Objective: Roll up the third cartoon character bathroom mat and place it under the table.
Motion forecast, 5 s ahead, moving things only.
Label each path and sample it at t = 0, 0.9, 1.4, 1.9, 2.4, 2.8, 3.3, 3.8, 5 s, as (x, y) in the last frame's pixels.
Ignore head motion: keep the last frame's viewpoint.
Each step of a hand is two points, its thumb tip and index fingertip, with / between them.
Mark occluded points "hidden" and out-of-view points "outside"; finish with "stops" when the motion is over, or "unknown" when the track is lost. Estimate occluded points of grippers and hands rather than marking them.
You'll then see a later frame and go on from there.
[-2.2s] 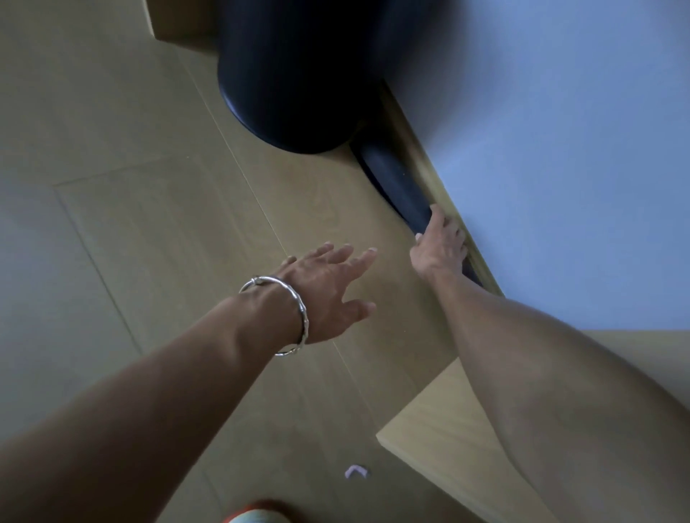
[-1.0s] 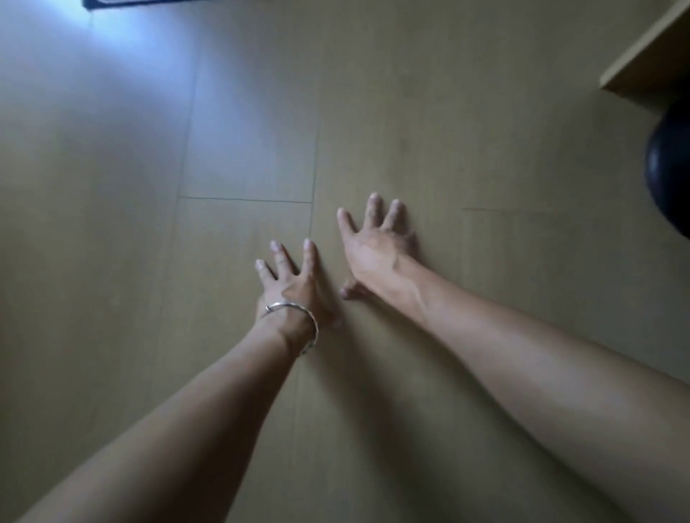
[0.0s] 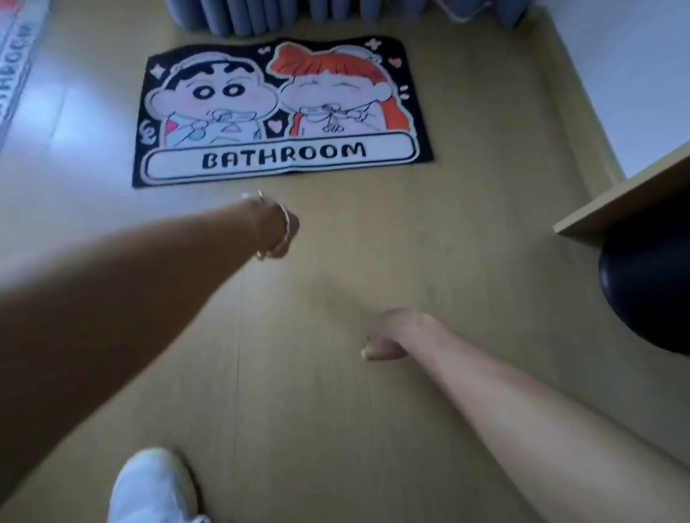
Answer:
cartoon character bathroom mat: (280, 110) (280, 110) (280, 110) (286, 111) (284, 137) (237, 143) (230, 140) (205, 152) (206, 170)
left hand: (265, 254)/(274, 259) (279, 194)/(285, 199) (194, 248)/(206, 191) (212, 218)/(206, 206) (207, 214)/(209, 225) (308, 214)/(300, 214) (170, 257)/(174, 242) (210, 244)/(213, 252) (245, 264)/(256, 251)
right hand: (362, 356)/(383, 348) (286, 166)/(298, 173) (250, 187)/(242, 148) (256, 153)/(257, 161) (282, 176)/(288, 182) (306, 155)/(306, 136) (263, 263)/(242, 225) (303, 189)/(280, 189) (314, 240)/(299, 236)

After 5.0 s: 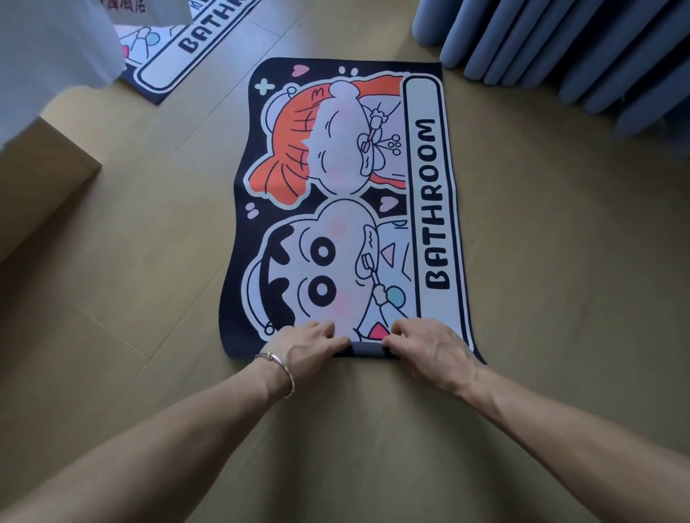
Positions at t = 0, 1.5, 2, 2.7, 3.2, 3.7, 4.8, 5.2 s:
left hand: (328, 345)/(345, 332) (312, 332)/(310, 333) (289, 356)/(303, 343) (296, 346)/(304, 327) (313, 299)/(315, 294) (313, 290)/(306, 289) (297, 337)/(301, 337) (321, 320)/(326, 314)
right hand: (411, 363)/(399, 351) (412, 353)/(414, 347) (408, 345)/(415, 338) (412, 332)/(416, 325) (406, 331)/(414, 321) (397, 309)/(411, 303) (407, 311)/(431, 308) (407, 316)/(416, 311)

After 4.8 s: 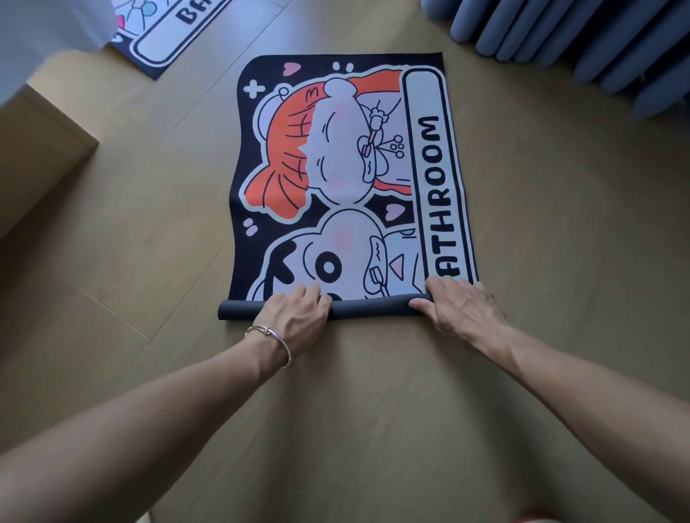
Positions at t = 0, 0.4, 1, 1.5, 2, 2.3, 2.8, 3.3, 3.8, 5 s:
cartoon character bathroom mat: (348, 194) (348, 193) (348, 186) (348, 179) (348, 175) (336, 220) (336, 220) (335, 211) (333, 199) (342, 229)
left hand: (298, 320)/(303, 321) (323, 304)/(329, 298) (315, 313)/(320, 295) (317, 267)/(327, 258) (314, 270)/(325, 261) (329, 334)/(333, 324) (323, 322)/(333, 305) (346, 330)/(334, 282) (337, 299)/(334, 251) (332, 310)/(343, 271)
right hand: (411, 296)/(435, 294) (411, 301)/(420, 296) (392, 287)/(392, 280) (386, 285)/(382, 261) (404, 274)/(385, 257) (401, 320)/(389, 314) (383, 386)/(375, 331) (352, 330)/(356, 271) (346, 307)/(350, 247) (415, 294)/(373, 269)

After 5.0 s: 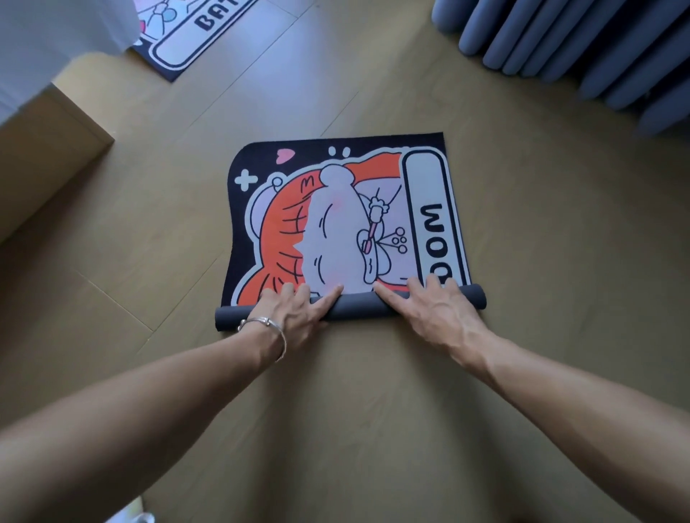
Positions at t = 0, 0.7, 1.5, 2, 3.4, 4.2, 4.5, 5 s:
cartoon character bathroom mat: (345, 232) (350, 256) (349, 237) (346, 222) (350, 264) (344, 241) (345, 232) (344, 225)
left hand: (332, 311)/(345, 273) (346, 329)/(350, 287) (343, 330)/(345, 278) (343, 283)/(338, 223) (330, 294)/(332, 262) (339, 276)/(325, 219) (335, 261)/(321, 210) (337, 240)/(321, 209)
right hand: (415, 298)/(374, 272) (418, 332)/(385, 290) (357, 321)/(355, 263) (358, 295)/(354, 243) (368, 309)/(340, 268) (363, 302)/(344, 244) (350, 272)/(339, 216) (359, 260)/(358, 229)

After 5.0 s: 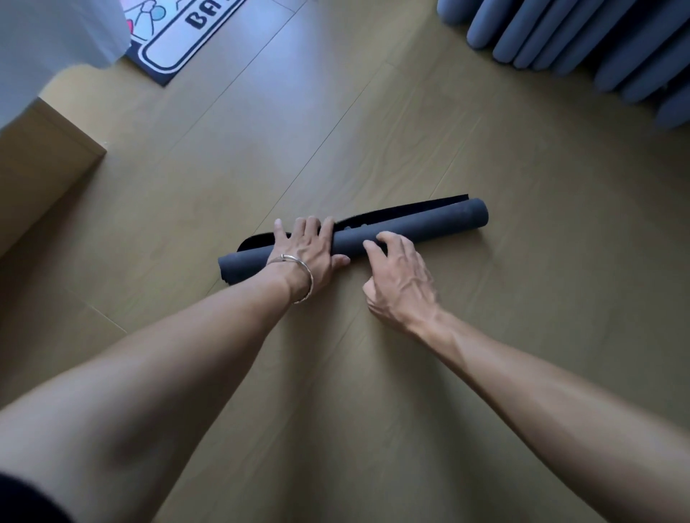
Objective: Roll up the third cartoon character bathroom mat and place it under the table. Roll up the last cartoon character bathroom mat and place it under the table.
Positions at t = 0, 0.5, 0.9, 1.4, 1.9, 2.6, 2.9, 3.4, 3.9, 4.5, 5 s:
cartoon character bathroom mat: (356, 238) (401, 269) (542, 257) outside outside outside outside outside outside hidden hidden
left hand: (347, 251)/(328, 218) (392, 300)/(373, 258) (529, 284)/(496, 263) outside outside outside (622, 334)/(614, 304) (518, 261)/(510, 222) (513, 185)/(517, 160) outside outside
right hand: (372, 274)/(369, 240) (383, 247)/(407, 268) (516, 211)/(533, 210) outside outside outside (624, 281)/(637, 263) (556, 247)/(558, 230) (578, 257)/(561, 232) outside outside

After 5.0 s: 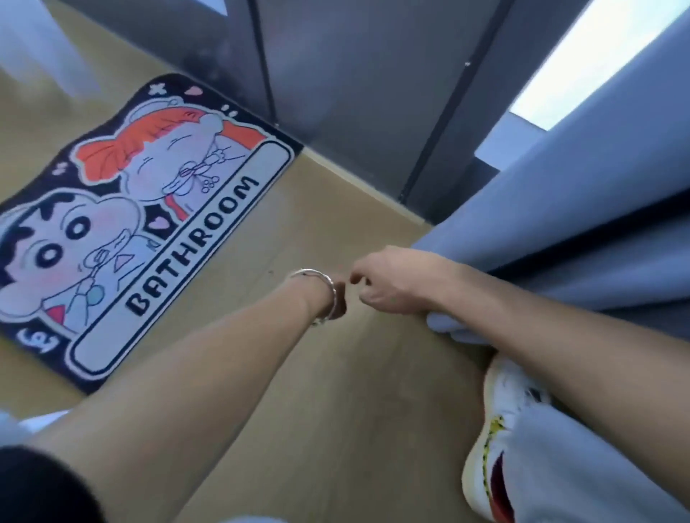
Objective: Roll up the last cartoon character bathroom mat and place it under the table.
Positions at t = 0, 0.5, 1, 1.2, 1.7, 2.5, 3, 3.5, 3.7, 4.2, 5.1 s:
cartoon character bathroom mat: (135, 221) (135, 221) (135, 221) (135, 221) (155, 222) (127, 278) (120, 273) (146, 253) (146, 254) (148, 260) (148, 259)
left hand: (332, 306)/(327, 297) (166, 306)/(163, 306) (102, 367)/(95, 347) (112, 362)/(81, 362) (90, 369)/(89, 375) (251, 337)/(237, 312) (175, 430)/(163, 386) (225, 350)/(213, 344) (221, 363)/(224, 348) (209, 362)/(217, 344) (206, 371)/(217, 349)
right hand: (364, 281)/(355, 286) (242, 268)/(244, 268) (183, 322)/(183, 315) (198, 310)/(199, 303) (232, 279)/(237, 273) (225, 315)/(220, 297) (235, 328)/(236, 331) (261, 300)/(262, 303) (261, 308)/(260, 306) (260, 303)/(264, 301) (295, 286)/(282, 294)

